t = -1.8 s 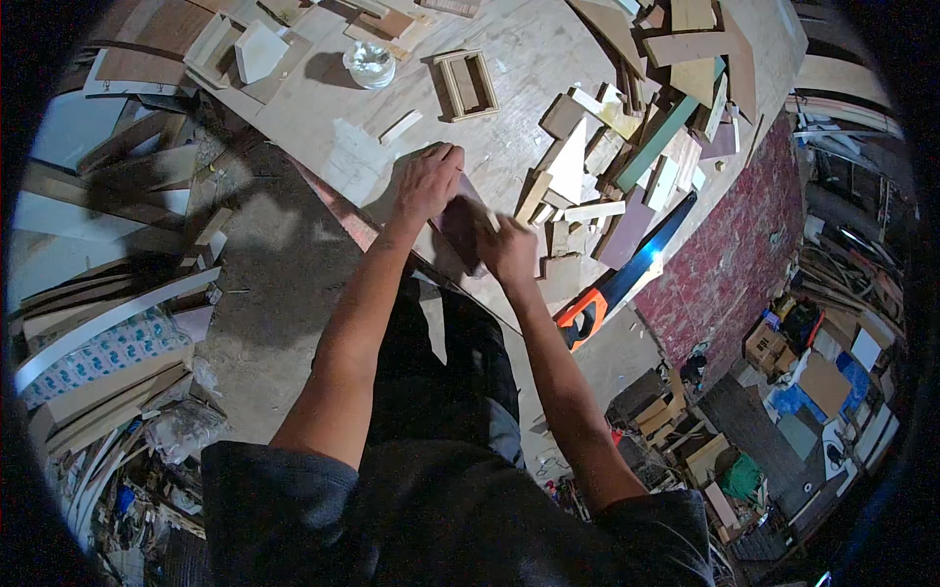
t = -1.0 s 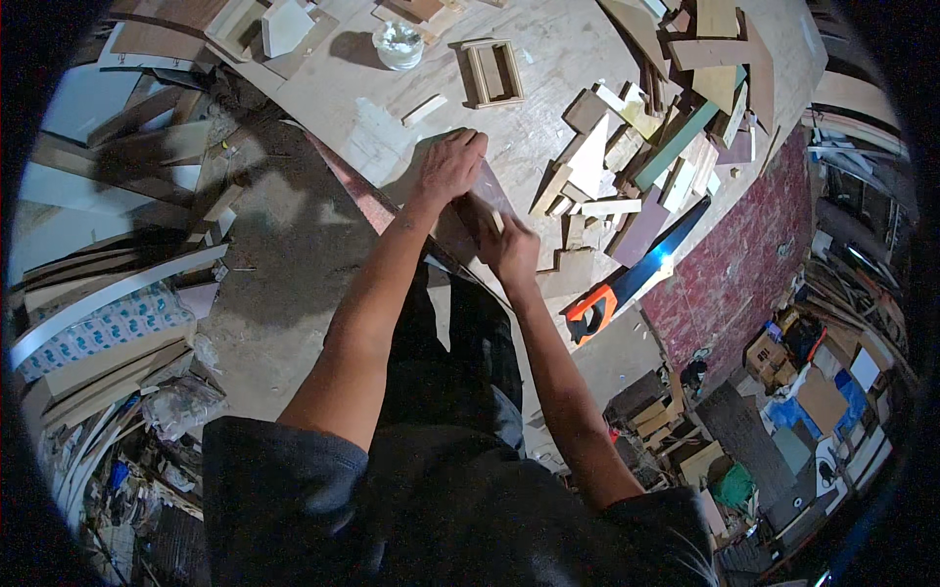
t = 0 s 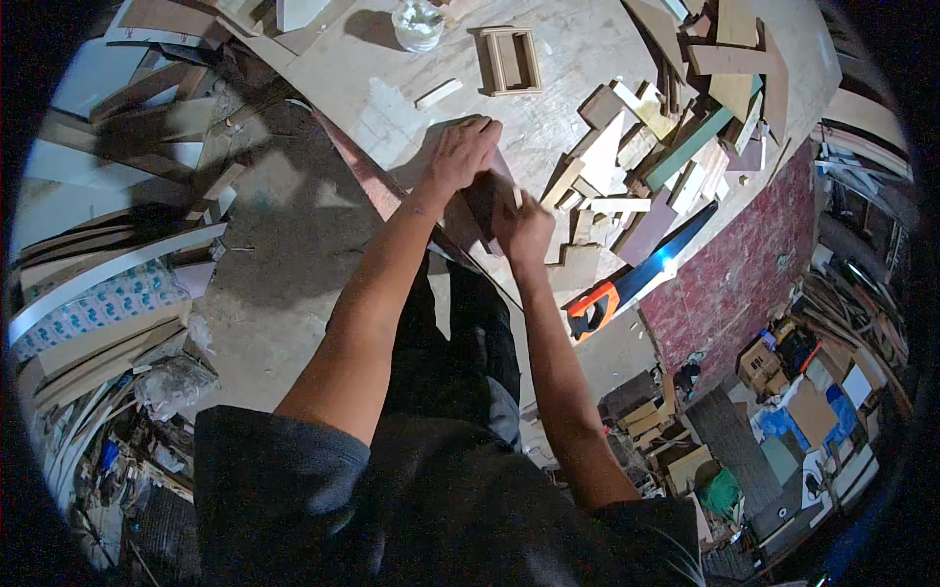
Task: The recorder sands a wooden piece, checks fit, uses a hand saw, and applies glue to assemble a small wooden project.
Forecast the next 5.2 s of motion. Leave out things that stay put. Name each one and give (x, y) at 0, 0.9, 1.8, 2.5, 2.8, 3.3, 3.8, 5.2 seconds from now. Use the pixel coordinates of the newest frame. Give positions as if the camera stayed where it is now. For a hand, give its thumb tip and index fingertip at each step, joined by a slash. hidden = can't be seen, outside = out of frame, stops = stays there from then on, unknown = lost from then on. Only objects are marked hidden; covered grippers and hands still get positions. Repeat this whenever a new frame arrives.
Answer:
square plywood piece: (508, 191) (509, 228) (561, 352) (562, 358) (564, 376) (593, 393) (620, 395) (638, 366)
purple sanding block: (488, 198) (489, 200) (462, 185) (455, 175) stops
left hand: (493, 143)/(490, 138) (488, 143)/(486, 136) (448, 164)/(431, 143) (525, 314)/(553, 285) (564, 323)/(548, 332) (625, 387)/(606, 370) (605, 414)/(602, 375) (684, 439)/(694, 374)
right hand: (500, 199)/(515, 196) (500, 232)/(514, 233) (571, 380)/(581, 327) (550, 387)/(569, 328) (581, 382)/(542, 334) (600, 387)/(531, 391) (633, 401)/(624, 384) (694, 324)/(675, 318)

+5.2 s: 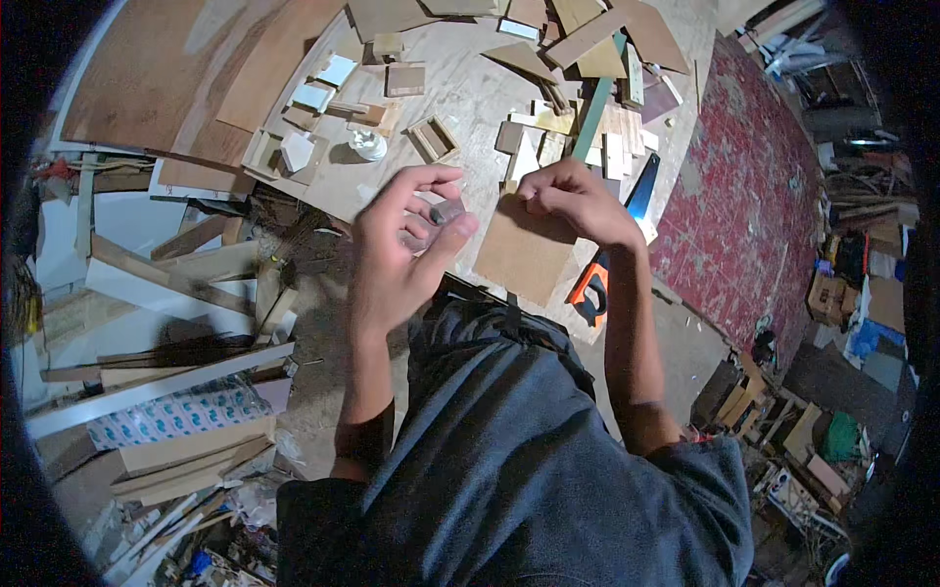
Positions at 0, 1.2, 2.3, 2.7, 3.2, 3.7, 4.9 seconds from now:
square plywood piece: (524, 249) (481, 278) (529, 271) (519, 276) (533, 265) (503, 270) (484, 249)
left hand: (475, 222)/(460, 192) (463, 255)/(462, 250) (472, 250)/(467, 249) (500, 260)/(499, 255) (467, 248)/(460, 253) (500, 251)/(498, 248) (476, 249)/(461, 245)
right hand: (535, 200)/(532, 209) (497, 285)/(507, 295) (540, 279)/(538, 290) (531, 283)/(533, 292) (540, 274)/(542, 287) (526, 265)/(528, 277) (541, 292)/(537, 271)

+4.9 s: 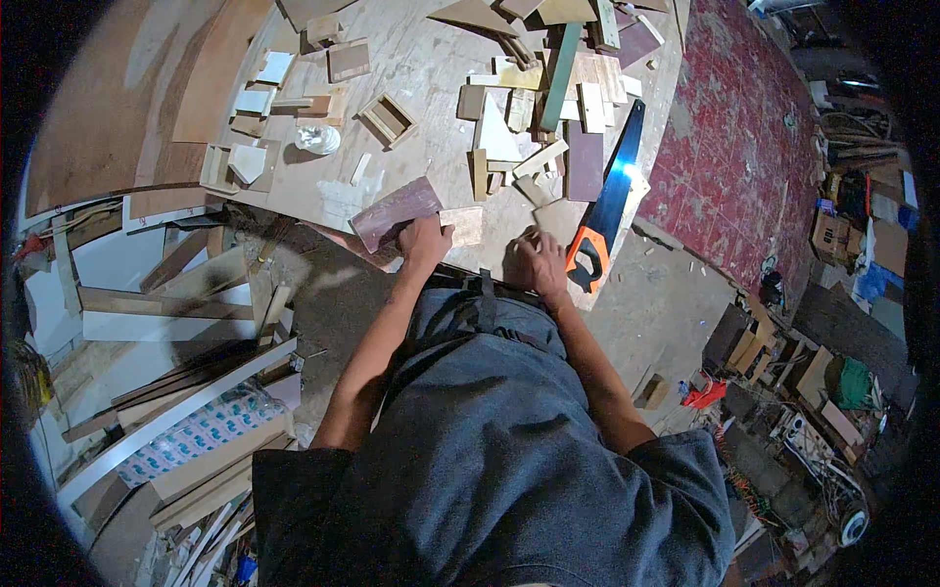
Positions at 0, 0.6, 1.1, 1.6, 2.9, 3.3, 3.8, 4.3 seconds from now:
square plywood piece: (460, 226) (460, 227) (467, 219) (448, 209) (466, 228) (475, 236) (478, 238) (471, 251)
narrow yellowish wood strip: (479, 173) (479, 173) (479, 173) (475, 156) (489, 202) (501, 210) (511, 228) (507, 251)
small wooden block: (495, 182) (495, 179) (500, 201) hidden hidden hidden hidden hidden
left hand: (451, 228)/(435, 226) (462, 249)/(464, 207) (460, 241)/(461, 197) (436, 228)/(439, 191) (486, 255)/(454, 195) (496, 262)/(462, 203) (497, 270)/(469, 200) (480, 294)/(474, 202)
right hand: (528, 263)/(521, 242) (504, 189)/(509, 165) (513, 202)/(522, 195) (470, 162)/(490, 172) (514, 196)/(512, 212) (522, 202)/(517, 219) (529, 212)/(539, 234) (519, 244)/(525, 190)

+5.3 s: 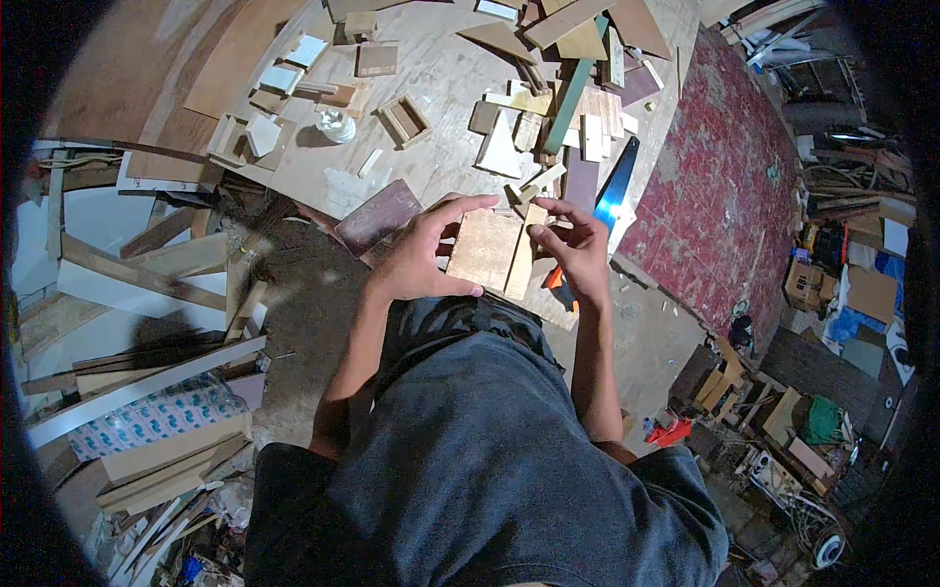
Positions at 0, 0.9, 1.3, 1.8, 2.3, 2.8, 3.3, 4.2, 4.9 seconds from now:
square plywood piece: (486, 248) (494, 223) (494, 223) (498, 223) (488, 227) stops
left hand: (480, 294)/(497, 203) (503, 257)/(510, 242) (501, 254)/(509, 243) (504, 255)/(512, 241) (503, 264)/(505, 238) (490, 266)/(492, 239) (492, 266)/(499, 241) (490, 243)/(509, 235) (497, 257)/(511, 237)
right hand: (537, 228)/(538, 203) (555, 221)/(565, 202) (556, 219)/(566, 201) (563, 215)/(572, 199) (555, 208)/(558, 197) stops

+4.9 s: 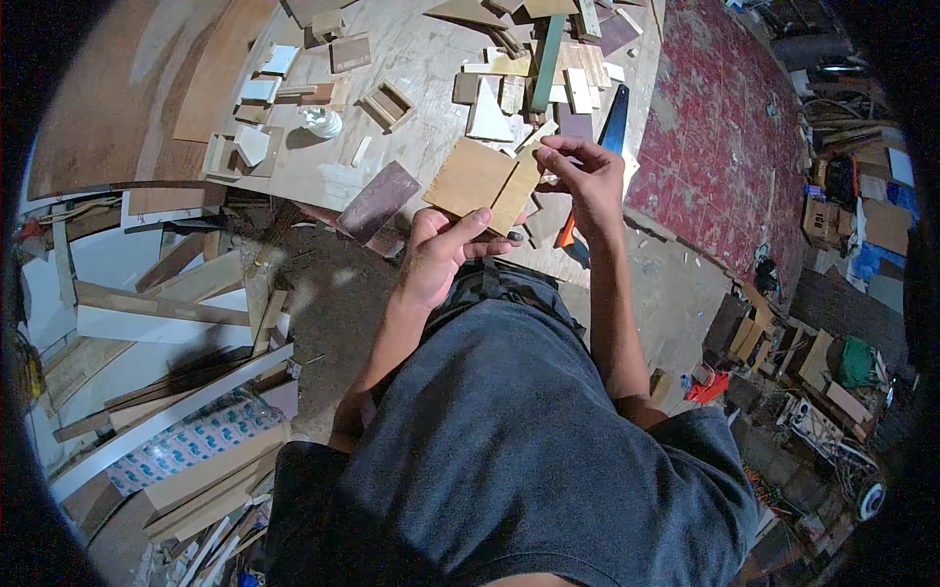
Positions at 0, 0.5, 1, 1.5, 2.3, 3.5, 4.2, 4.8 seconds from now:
narrow yellowish wood strip: (515, 192) (522, 197) (526, 195) (531, 194) (531, 192) (535, 194) (519, 199) (514, 202)
left hand: (488, 208)/(503, 189) (499, 221)/(502, 194) (502, 221)/(503, 198) (508, 223)/(510, 200) (506, 225)/(503, 199) (515, 232)/(507, 197) (498, 233)/(491, 200) (498, 237)/(492, 206)
right hand: (545, 150)/(544, 143) (548, 153)/(546, 144) (550, 154)/(549, 145) (553, 153)/(554, 144) (551, 161)/(556, 142) (558, 160)/(560, 142) (544, 164)/(538, 154) (533, 174)/(532, 163)

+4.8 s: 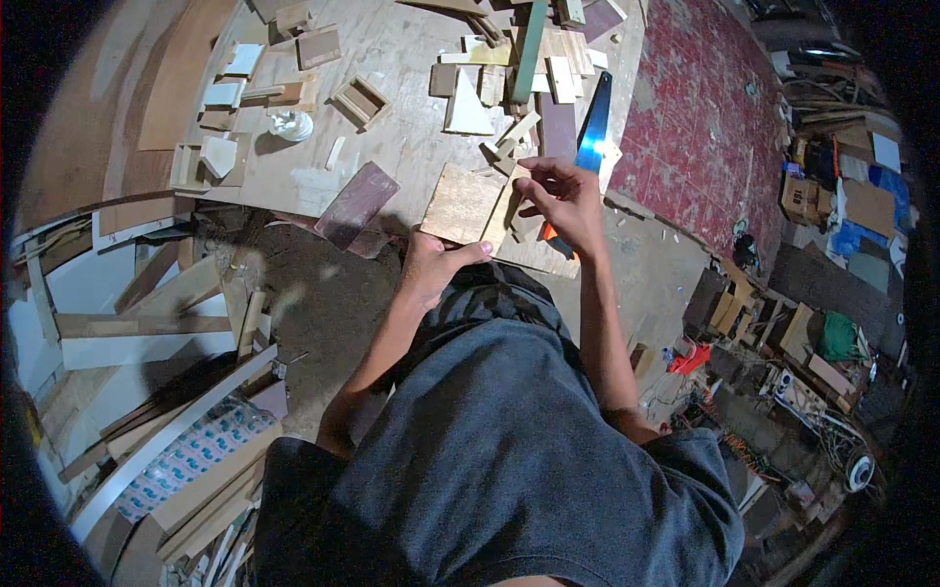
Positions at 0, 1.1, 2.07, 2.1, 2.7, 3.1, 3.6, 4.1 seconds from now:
square plywood piece: (461, 205) (486, 217) (534, 247) (536, 248) (567, 235) (571, 231) (571, 235) (577, 241)
narrow yellowish wood strip: (504, 210) (493, 236) (541, 269) (542, 270) (568, 254) (571, 250) (569, 254) (577, 259)
hand saw with orange handle: (586, 158) (586, 158) (637, 198) (647, 202) (680, 268) (627, 249) (614, 240) (616, 245)
left hand: (488, 248)/(480, 214) (468, 234)/(466, 208) (518, 268)/(522, 235) (519, 269)/(524, 237) (553, 243)/(559, 224) (558, 240)/(559, 216) (562, 243)/(562, 218) (566, 251)/(569, 228)
right hand: (523, 180)/(521, 167) (510, 236)/(509, 234) (586, 240)/(593, 232) (597, 241)/(603, 233) (632, 270)/(635, 275) (587, 253)/(593, 258) (577, 240)/(584, 243) (576, 249)/(584, 249)

